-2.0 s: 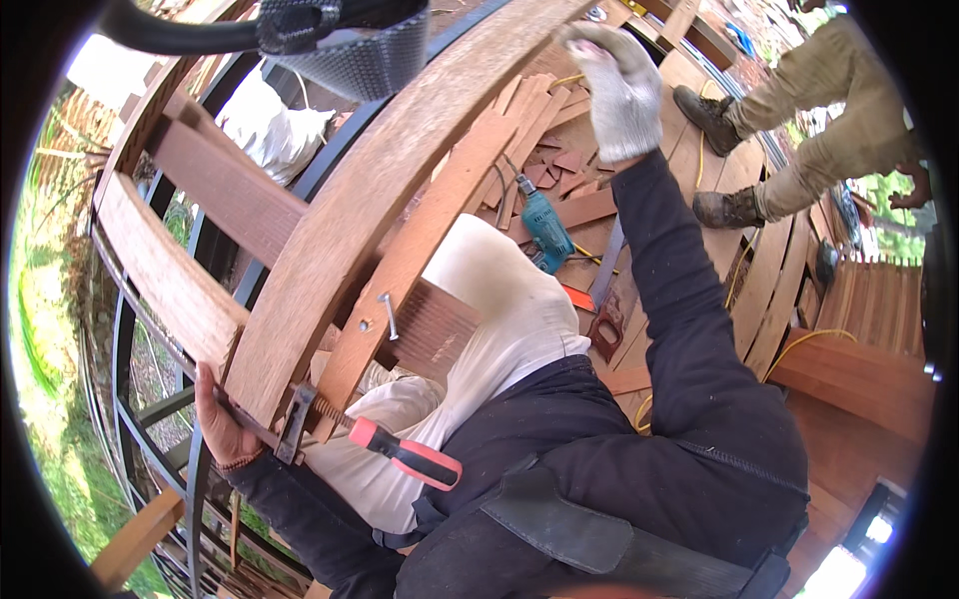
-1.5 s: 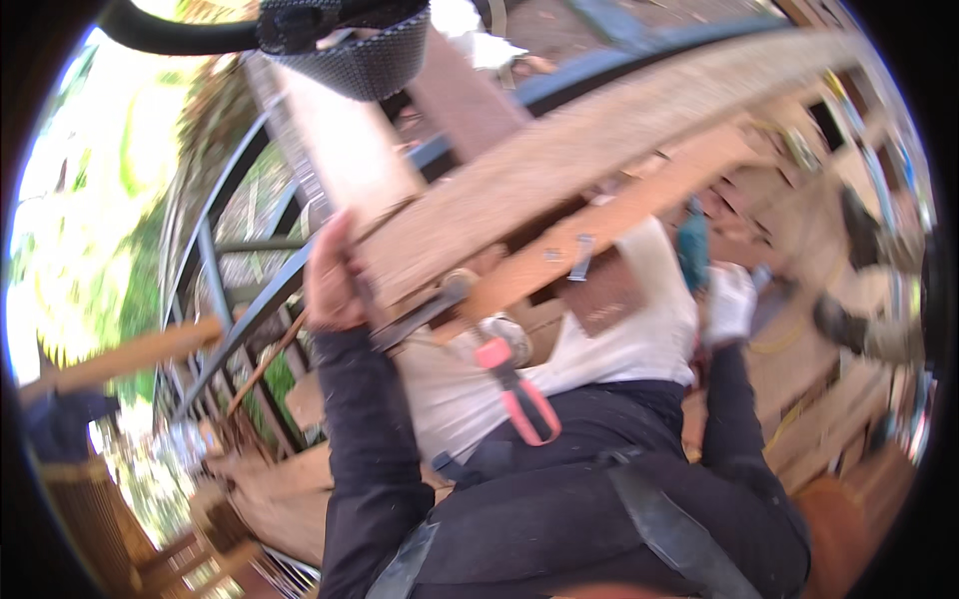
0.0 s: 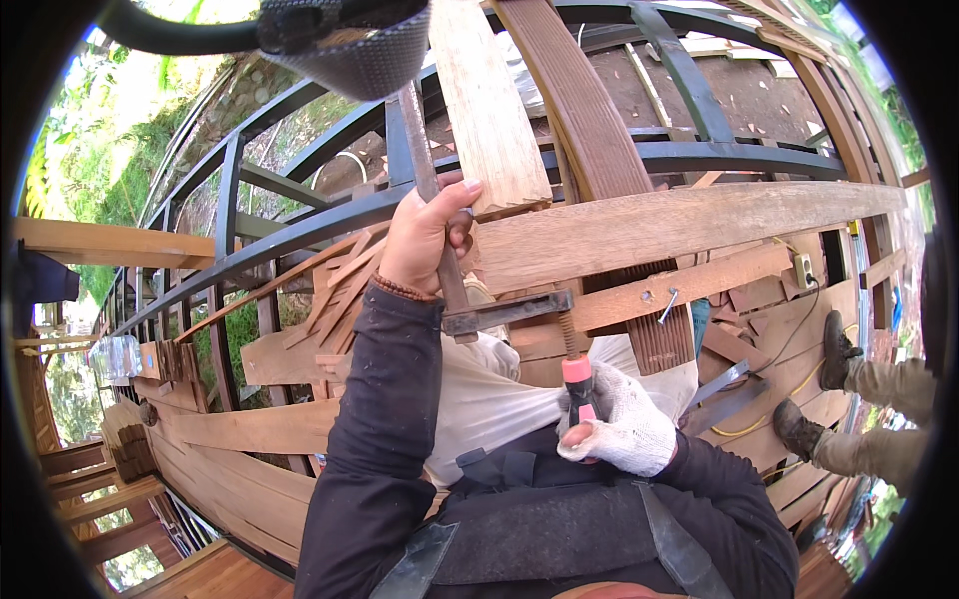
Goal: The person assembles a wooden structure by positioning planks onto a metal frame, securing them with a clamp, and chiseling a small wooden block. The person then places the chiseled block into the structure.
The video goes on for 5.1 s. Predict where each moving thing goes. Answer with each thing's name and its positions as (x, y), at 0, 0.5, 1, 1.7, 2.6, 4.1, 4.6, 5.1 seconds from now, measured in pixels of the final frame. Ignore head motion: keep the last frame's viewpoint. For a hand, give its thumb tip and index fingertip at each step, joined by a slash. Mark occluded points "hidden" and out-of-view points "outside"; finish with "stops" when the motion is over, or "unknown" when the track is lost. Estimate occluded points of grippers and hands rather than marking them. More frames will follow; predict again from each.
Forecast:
right hand: (567, 428)/(555, 388) (571, 422)/(556, 390) (570, 431)/(550, 396) (560, 417)/(559, 379) (563, 400)/(564, 373) (553, 407)/(559, 355) (558, 407)/(541, 397) (587, 378)/(551, 397)

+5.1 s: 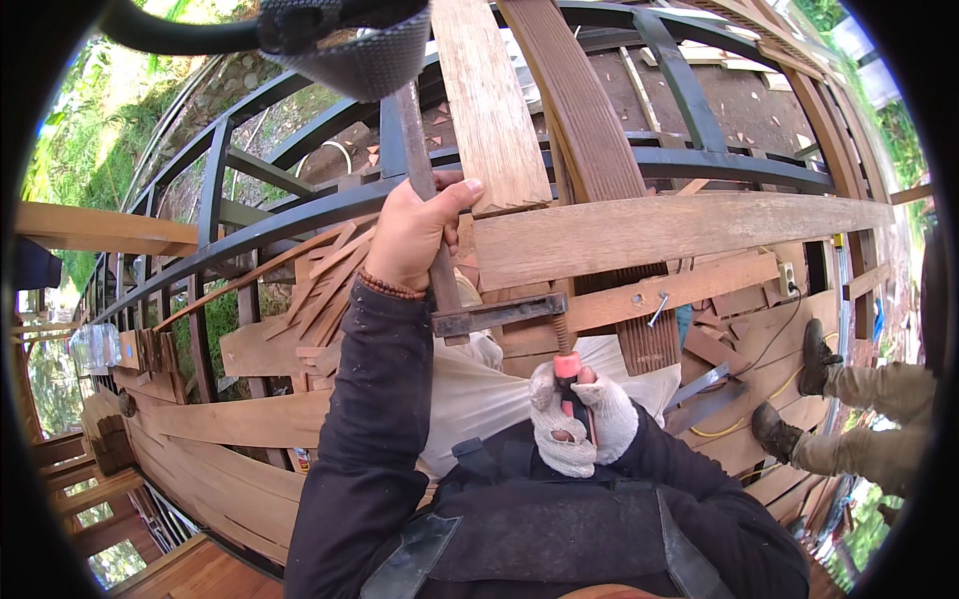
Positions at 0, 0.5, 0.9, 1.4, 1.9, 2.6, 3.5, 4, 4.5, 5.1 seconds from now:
short pale wooden plank with tenon ends: (489, 105) (489, 105) (489, 105) (489, 105) (489, 105) (489, 105) (468, 80) (474, 80) stops
left hand: (473, 180)/(473, 182) (468, 185)/(470, 189) (466, 187)/(464, 185) (466, 189)/(460, 186) (473, 184)/(475, 185) (476, 183)/(471, 185) (423, 97)/(516, 87) (437, 100)/(516, 94) (452, 99)/(510, 94) (455, 98)/(513, 87)
right hand: (574, 377)/(539, 396) (549, 387)/(535, 389) (554, 385)/(532, 390) (539, 390)/(525, 387) (577, 382)/(546, 382) (564, 360)/(540, 382) (551, 364)/(531, 365) (552, 363)/(539, 368) (553, 372)/(538, 373) (570, 380)/(539, 380)

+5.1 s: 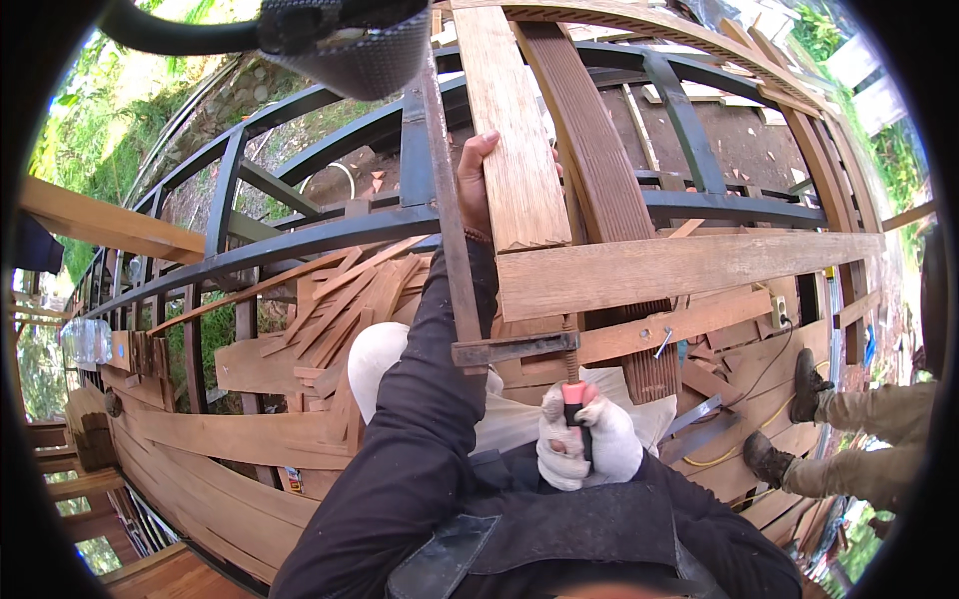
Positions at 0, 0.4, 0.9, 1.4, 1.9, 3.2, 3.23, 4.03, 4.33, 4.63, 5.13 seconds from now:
right hand: (581, 407)/(553, 407) (581, 399)/(547, 404) (575, 407)/(540, 405) (563, 406)/(538, 405) (559, 422)/(542, 402) (568, 413)/(542, 415) (569, 407)/(541, 414) (570, 394)/(542, 409) (578, 391)/(547, 403) (568, 404)/(538, 391) (566, 392)/(532, 405)

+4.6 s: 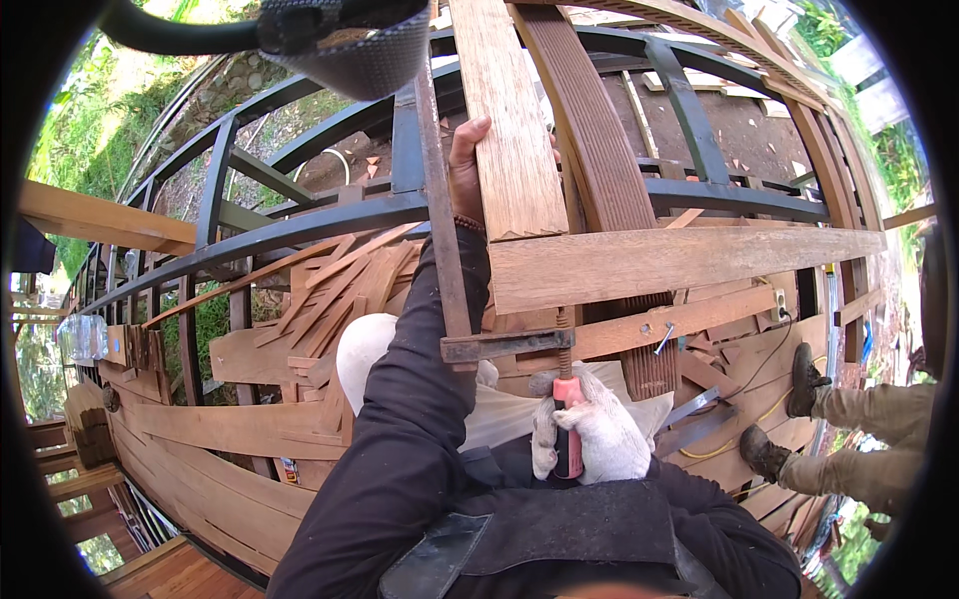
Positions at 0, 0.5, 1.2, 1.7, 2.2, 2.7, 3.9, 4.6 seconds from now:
long steel bar clamp with red and black handle: (472, 347) (472, 346) (473, 350) (473, 349) (472, 347) (472, 347) (488, 330) (480, 328)
short pale wooden plank with tenon ends: (506, 117) (507, 119) (509, 120) (513, 116) (561, 97) (570, 115) (518, 212) (518, 212)
left hand: (474, 122)/(532, 114) (474, 120)/(532, 112) (476, 122)/(532, 113) (476, 120)/(533, 110) (499, 99)/(547, 81) (484, 83)/(535, 79) (497, 261)/(496, 277) (454, 287)/(441, 295)
right hand: (566, 399)/(536, 384) (565, 387)/(529, 400) (573, 378)/(542, 403) (562, 386)/(535, 393) (675, 354)/(668, 294) (597, 294)/(619, 226) (628, 215)/(635, 159) (613, 223)/(623, 183)

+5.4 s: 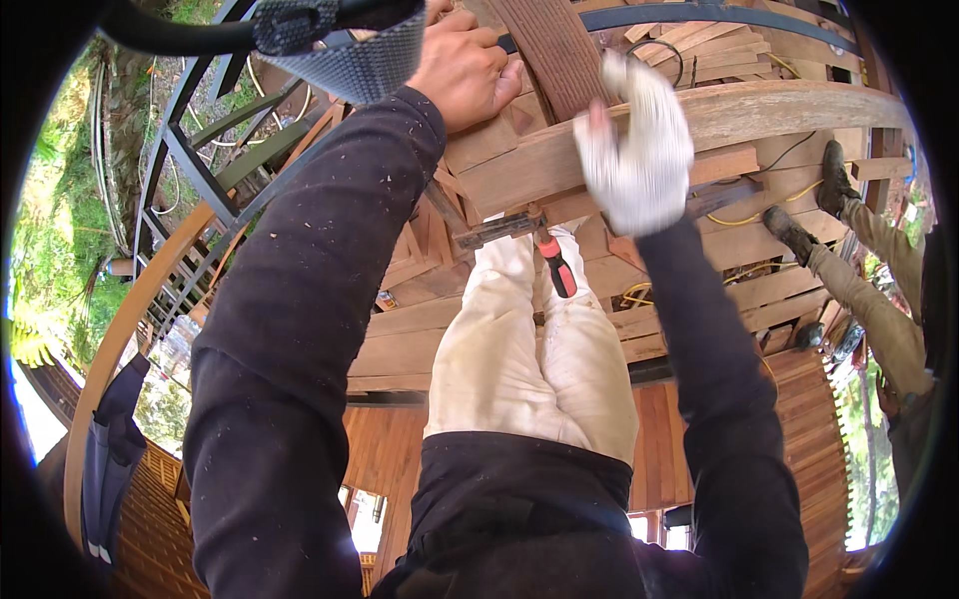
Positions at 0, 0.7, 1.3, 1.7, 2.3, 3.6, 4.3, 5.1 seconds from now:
long steel bar clamp with red and black handle: (477, 237) (471, 237) (467, 233) (468, 233) (470, 232) (479, 228) (480, 230) (463, 218)
short pale wooden plank with tenon ends: (457, 60) (449, 92) (433, 69) (410, 59) (390, 49) (379, 30) (384, 24) outside
left hand: (514, 69)/(482, 72) (505, 66)/(481, 71) (497, 59)/(475, 68) (496, 60)/(474, 70) (496, 62)/(473, 71) (500, 65)/(473, 73) (501, 62)/(473, 73) (511, 59)/(485, 66)
right hand: (587, 119)/(599, 77) (525, 268)/(526, 256) (526, 268)/(525, 248) (533, 274)/(521, 265) (538, 273)/(539, 252) (540, 264)/(552, 241) (537, 271)/(535, 247) (465, 259)/(474, 238)

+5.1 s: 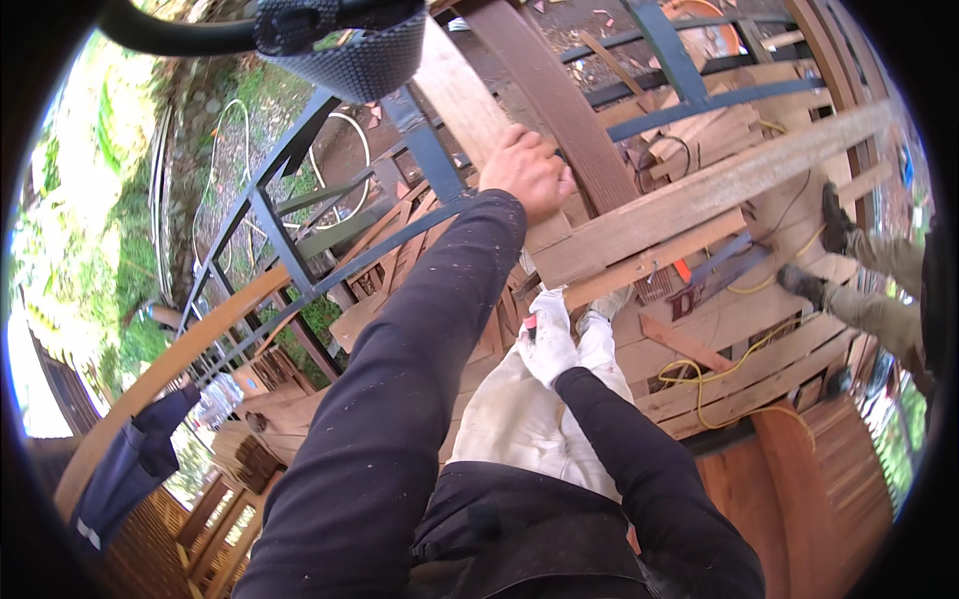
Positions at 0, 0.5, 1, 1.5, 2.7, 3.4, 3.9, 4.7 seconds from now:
long steel bar clamp with red and black handle: (524, 297) (443, 123) (451, 178) stops
short pale wooden plank with tenon ends: (472, 112) (480, 124) (504, 152) (496, 138) (436, 109) (725, 378) (788, 493) (772, 527)
long weathered wooden rail: (712, 187) (712, 187) (742, 184) (745, 172) (761, 170) (875, 249) stops
left hand: (563, 168)/(543, 174) (527, 165)/(492, 136) (534, 198)/(530, 202) (534, 197)/(529, 205) (451, 168)/(487, 155) (626, 414)/(678, 482) unknown
right hand: (523, 333)/(532, 315) (481, 309)/(482, 293) (582, 252)/(588, 220) (578, 247)/(588, 225) (579, 260)/(579, 227) (772, 336)/(700, 308) (833, 486)/(814, 461) (806, 518)/(796, 510)

